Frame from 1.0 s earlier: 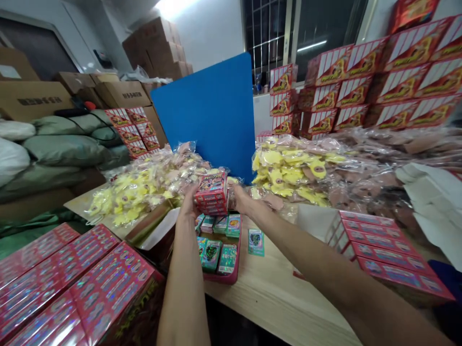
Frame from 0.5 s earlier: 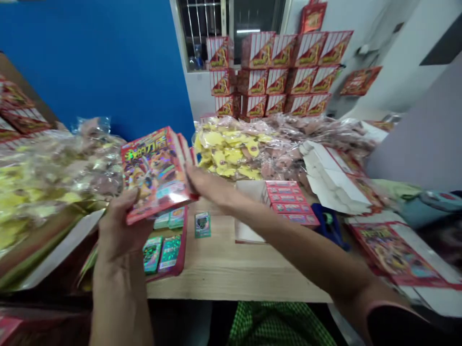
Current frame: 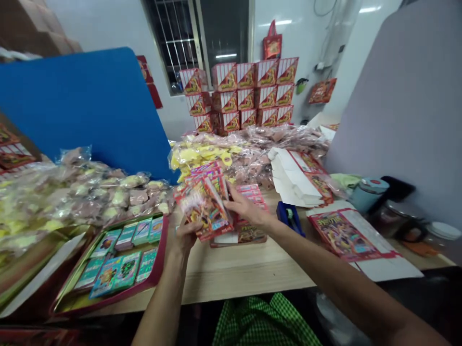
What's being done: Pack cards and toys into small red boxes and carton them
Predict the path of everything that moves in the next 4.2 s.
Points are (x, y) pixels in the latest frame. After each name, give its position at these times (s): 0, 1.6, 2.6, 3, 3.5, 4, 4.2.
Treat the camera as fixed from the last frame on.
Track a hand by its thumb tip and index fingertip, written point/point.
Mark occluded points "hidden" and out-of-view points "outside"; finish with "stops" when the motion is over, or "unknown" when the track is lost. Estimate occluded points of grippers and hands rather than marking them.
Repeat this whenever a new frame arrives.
stack of small red boxes: (207, 202) (216, 209) (221, 211) stops
red and white display carton of boxes: (244, 219) (244, 219) (244, 219) (244, 219) (244, 219) (244, 219) (236, 212)
left hand: (203, 223)/(203, 205) (206, 237)/(200, 230) (211, 239)/(210, 232) (200, 238)/(200, 229) (219, 198)/(219, 189) (193, 197)/(201, 186) (222, 234)/(217, 219)
right hand: (219, 205)/(214, 181) (233, 207)/(231, 211) (219, 226)/(200, 215) (216, 201)/(209, 183) (232, 187)/(232, 173) (266, 181)/(259, 174) (275, 204)/(254, 207)

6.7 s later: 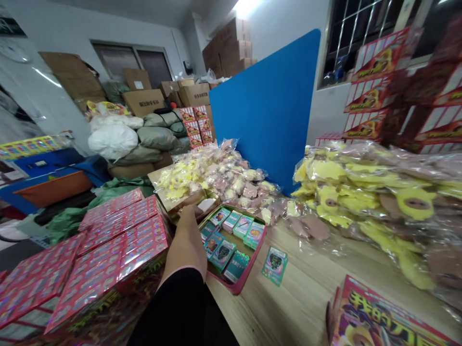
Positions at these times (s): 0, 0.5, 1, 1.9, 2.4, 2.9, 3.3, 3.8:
bundle of clear plastic bags with pink strips: (206, 205) (218, 193) (237, 172) hidden hidden outside hidden outside

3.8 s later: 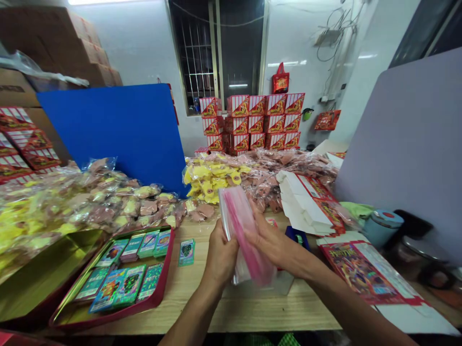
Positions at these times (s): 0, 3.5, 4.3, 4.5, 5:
bundle of clear plastic bags with pink strips: (245, 235) hidden (59, 271) stops
single clear plastic bag: hidden hidden (156, 266) (260, 283) (275, 311)

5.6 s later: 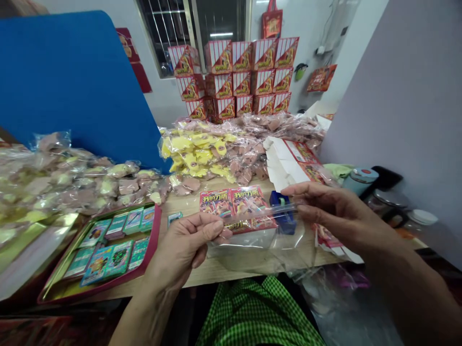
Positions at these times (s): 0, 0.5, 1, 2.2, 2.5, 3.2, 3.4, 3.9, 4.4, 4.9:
single clear plastic bag: (260, 235) (247, 238) (236, 240) (230, 260) (233, 261) (360, 276) (355, 289) (273, 271) (250, 263) (239, 267)
right hand: (289, 208)/(282, 204) outside (267, 213)/(251, 204) (232, 230)/(223, 231) (232, 229)/(224, 230) (355, 210)/(369, 237) (332, 226)/(308, 230) (268, 219)/(253, 197) (276, 219)/(288, 234) (230, 231)/(227, 222)

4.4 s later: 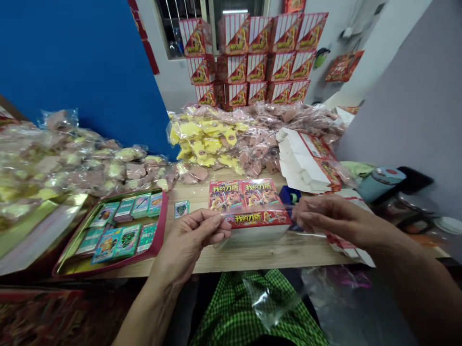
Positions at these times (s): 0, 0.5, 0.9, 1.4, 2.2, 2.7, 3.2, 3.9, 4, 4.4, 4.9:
single clear plastic bag: (267, 259) (254, 262) (248, 249) (249, 249) (240, 256) (252, 237) (254, 236) (236, 232) (245, 231) (281, 237) (281, 231)
left hand: (230, 218)/(225, 222) (243, 234)/(235, 213) (237, 228)/(226, 230) (236, 230)/(232, 233) (231, 230)/(230, 228) (217, 222)/(212, 223) (224, 215)/(216, 215) (189, 217)/(196, 203) (191, 215)/(197, 203) (214, 212)/(209, 209) (218, 220)/(202, 228)
right hand: (298, 216)/(307, 232) (244, 224)/(240, 215) (244, 225)/(250, 235) (249, 224)/(232, 227) (233, 229)/(222, 231) (374, 179)/(360, 196) (424, 295)/(397, 279) (266, 196)/(259, 203) (263, 191)/(257, 199) (268, 195)/(271, 194) (273, 204)/(289, 213)

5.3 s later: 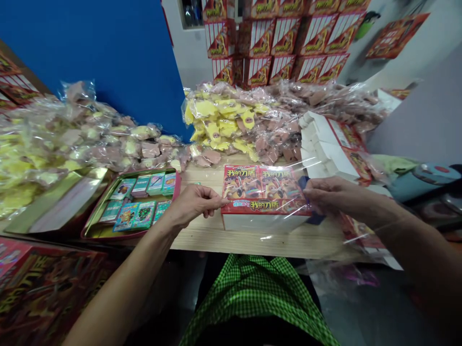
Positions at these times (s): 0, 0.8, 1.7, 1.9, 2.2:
single clear plastic bag: (289, 219) (285, 216) (277, 210) (274, 209) (275, 195)
left hand: (233, 202)/(218, 210) (235, 205)/(218, 206) (236, 200)/(215, 207) (231, 204)/(229, 185) (249, 195)/(257, 189)

